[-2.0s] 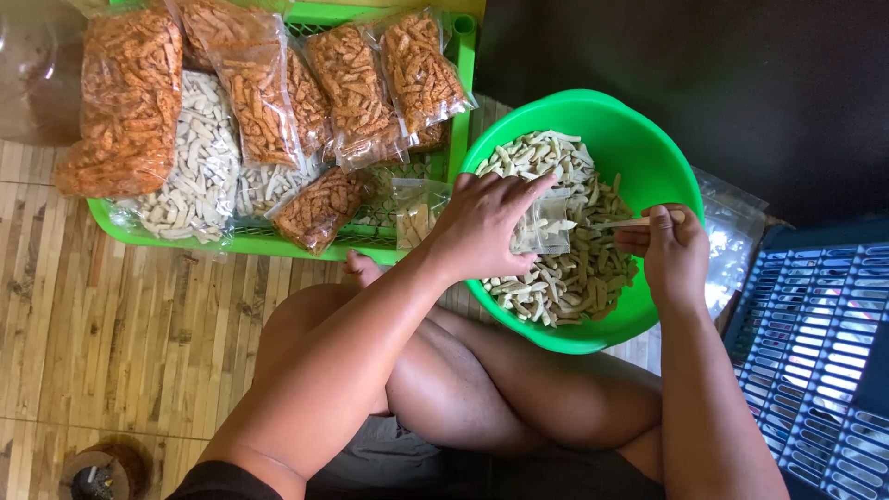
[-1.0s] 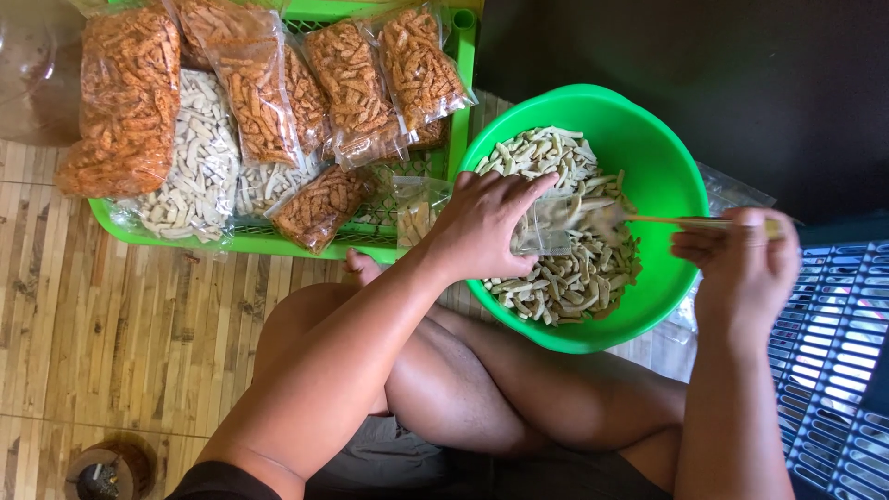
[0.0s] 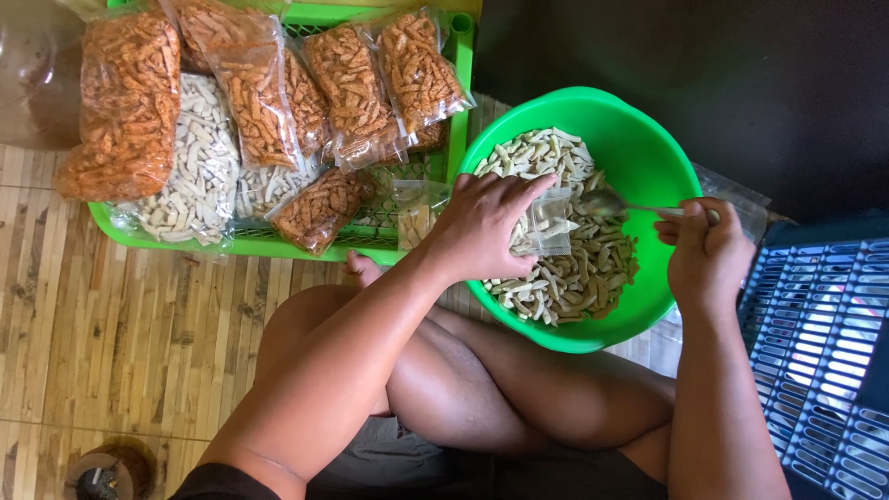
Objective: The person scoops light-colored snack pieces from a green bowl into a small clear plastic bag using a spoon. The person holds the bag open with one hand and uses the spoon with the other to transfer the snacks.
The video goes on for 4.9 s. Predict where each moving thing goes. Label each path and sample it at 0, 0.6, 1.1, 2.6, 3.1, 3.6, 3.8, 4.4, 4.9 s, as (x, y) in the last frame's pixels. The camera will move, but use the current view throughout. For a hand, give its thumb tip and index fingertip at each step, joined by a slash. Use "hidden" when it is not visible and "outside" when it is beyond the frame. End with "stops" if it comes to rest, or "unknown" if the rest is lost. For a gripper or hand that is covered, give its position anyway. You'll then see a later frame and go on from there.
metal spoon: (645, 208) (621, 222) (630, 212) (627, 220) (629, 212) (682, 219) (610, 234) (669, 215) (628, 218)
left hand: (527, 260)/(559, 165) (529, 259)/(558, 169) (527, 259)/(559, 167) (527, 261)/(561, 169) (528, 261)/(561, 168) (533, 263)/(554, 177) (528, 265)/(557, 182) (531, 256)/(550, 178) (532, 253)/(550, 178)
right hand: (700, 206)/(689, 206) (659, 206)/(643, 214) (688, 205)/(671, 207) (676, 206)/(657, 213) (688, 206)/(673, 209) (767, 219)/(755, 220) (675, 224)/(656, 231) (708, 213)/(698, 215) (679, 204)/(671, 211)

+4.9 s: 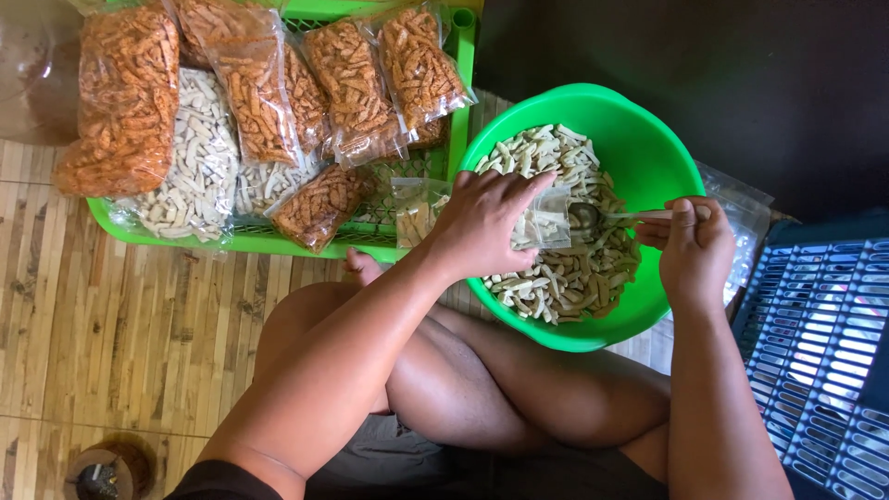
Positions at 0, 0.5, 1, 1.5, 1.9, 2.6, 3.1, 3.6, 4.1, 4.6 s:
metal spoon: (631, 215) (626, 216) (621, 219) (615, 229) (595, 233) (683, 224) (683, 206) (620, 219) (623, 212) (652, 225)
left hand: (533, 251)/(551, 175) (534, 248)/(551, 174) (528, 245)/(548, 157) (528, 246)/(550, 157) (528, 246)/(551, 158) (528, 249)/(553, 172) (529, 248)/(550, 174) (524, 251)/(553, 165) (526, 251)/(554, 161) (531, 254)/(550, 170)
right hand: (682, 202)/(674, 208) (673, 201)/(659, 206) (667, 203)/(651, 210) (659, 207)/(643, 216) (641, 208)/(627, 217) (764, 209)/(750, 213) (737, 203)/(731, 205) (662, 204)/(645, 210) (686, 202)/(675, 204) (740, 215)/(725, 221)

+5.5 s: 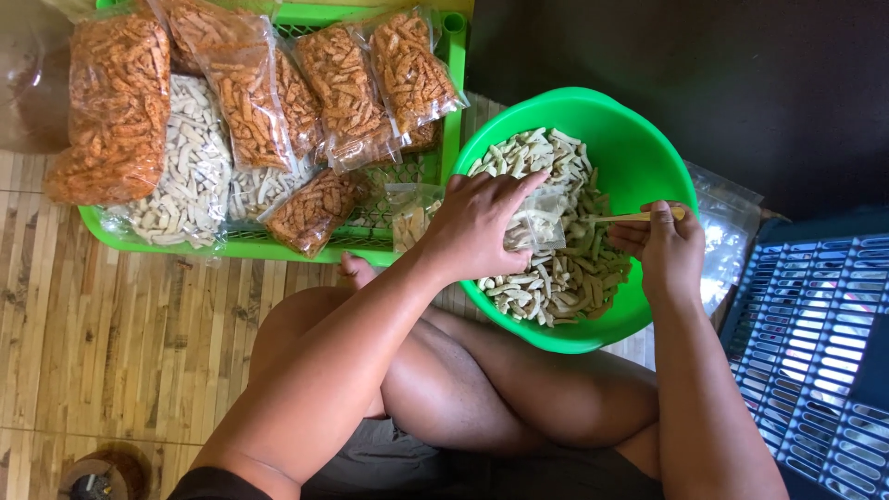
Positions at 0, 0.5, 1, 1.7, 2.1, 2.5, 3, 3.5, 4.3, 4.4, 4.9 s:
metal spoon: (618, 218) (651, 201) (632, 226) (624, 213) (609, 212) (639, 195) (596, 231) (658, 212) (607, 221) (604, 224) (623, 230)
right hand: (663, 206)/(650, 210) (717, 195)/(704, 200) (697, 232)/(684, 229) (671, 203)/(655, 205) (662, 205)/(647, 206) (704, 197)/(687, 200) (658, 225)/(639, 228) (705, 212)/(698, 214) (655, 206)/(637, 212) (656, 207)/(641, 213) (686, 203)/(672, 210)

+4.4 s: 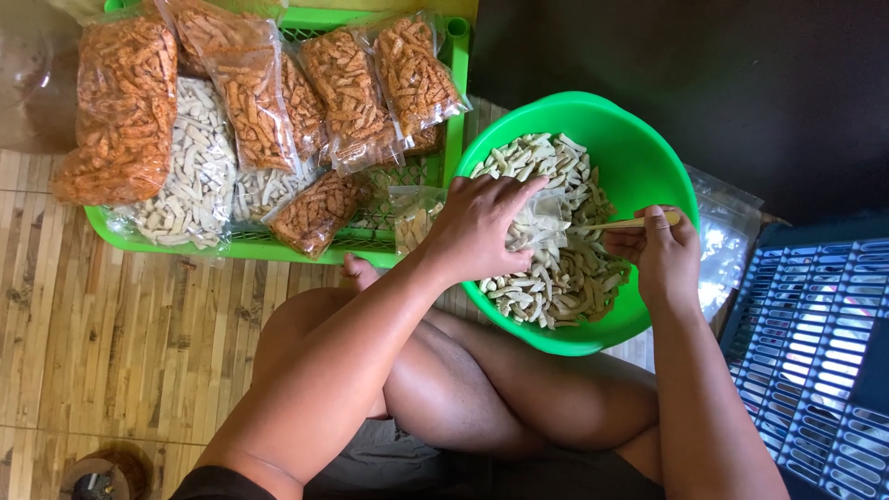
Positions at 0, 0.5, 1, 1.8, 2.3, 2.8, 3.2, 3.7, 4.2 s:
metal spoon: (607, 226) (626, 232) (643, 221) (626, 218) (614, 223) (671, 206) (579, 235) (651, 217) (624, 220)
right hand: (659, 211)/(643, 216) (689, 207)/(675, 214) (724, 215)/(711, 215) (674, 206)/(656, 212) (664, 207)/(648, 215) (751, 204)/(734, 209) (630, 228)/(619, 232) (686, 216)/(681, 217) (677, 205)/(657, 211)

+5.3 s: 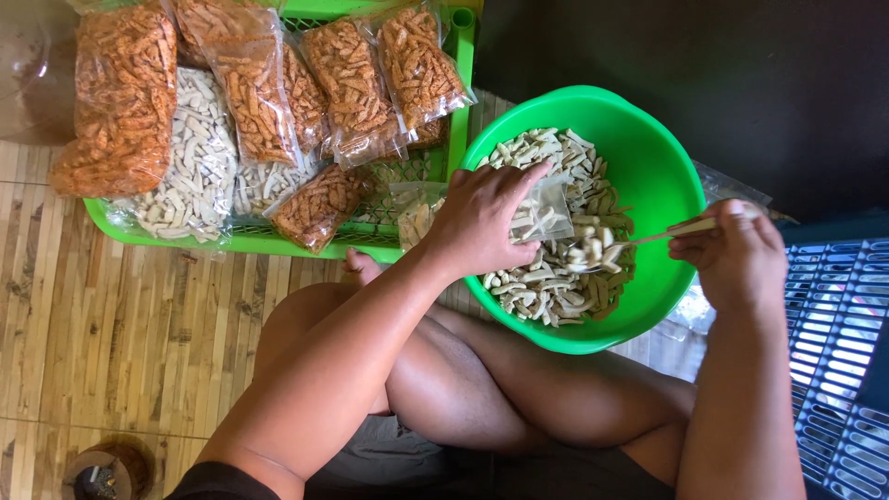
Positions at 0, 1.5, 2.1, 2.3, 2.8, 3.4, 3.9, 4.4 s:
metal spoon: (657, 236) (633, 214) (635, 211) (669, 204) (628, 233) (648, 223) (614, 237) (608, 266)
small clear plastic bag: (517, 212) (519, 218) (521, 218) (520, 219) (520, 222) (522, 225) (515, 226) (508, 244)
left hand: (532, 244)/(547, 165) (530, 253)/(558, 168) (536, 251)/(554, 171) (536, 250)/(553, 173) (535, 260)/(555, 175) (532, 259)/(564, 175) (525, 262)/(554, 185) (516, 275)/(536, 208)
right hand: (728, 206)/(714, 210) (683, 200)/(663, 207) (696, 199)/(682, 203) (746, 197)/(727, 199) (699, 233)/(682, 231) (698, 206)/(681, 211) (631, 228)/(620, 236) (606, 272)/(600, 271)

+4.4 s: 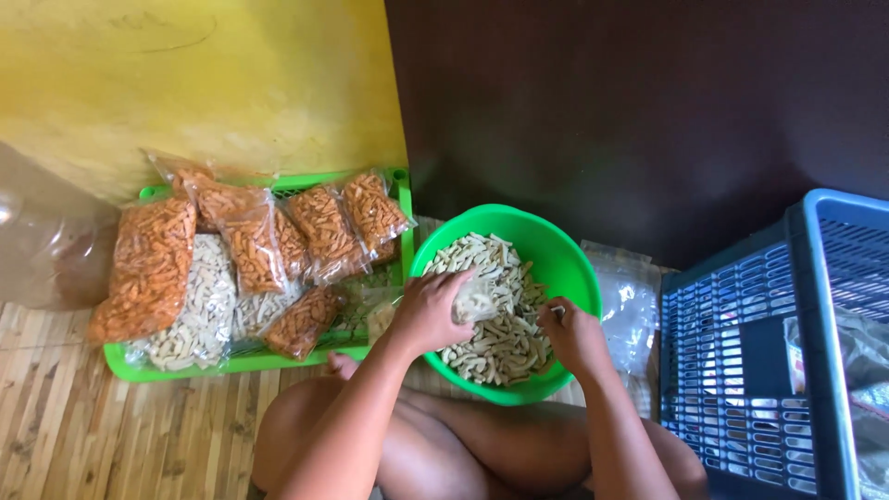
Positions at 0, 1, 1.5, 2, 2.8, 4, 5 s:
metal spoon: (546, 310) (559, 279) (556, 276) (588, 264) (582, 262) (552, 276) (582, 264)
small clear plastic bag: (457, 303) (458, 280) (457, 280) (459, 281) (465, 278) (463, 274) (461, 271)
left hand: (468, 328)/(474, 271) (466, 306)/(483, 245) (465, 307)/(482, 245) (465, 308)/(488, 242) (470, 303)/(488, 243) (468, 300)/(485, 237) (469, 300)/(482, 234)
right hand: (544, 314)/(541, 315) (582, 266)/(567, 275) (583, 263)/(567, 270) (641, 252)/(621, 260) (606, 262)/(603, 265) (582, 260)/(567, 270) (634, 251)/(615, 259)

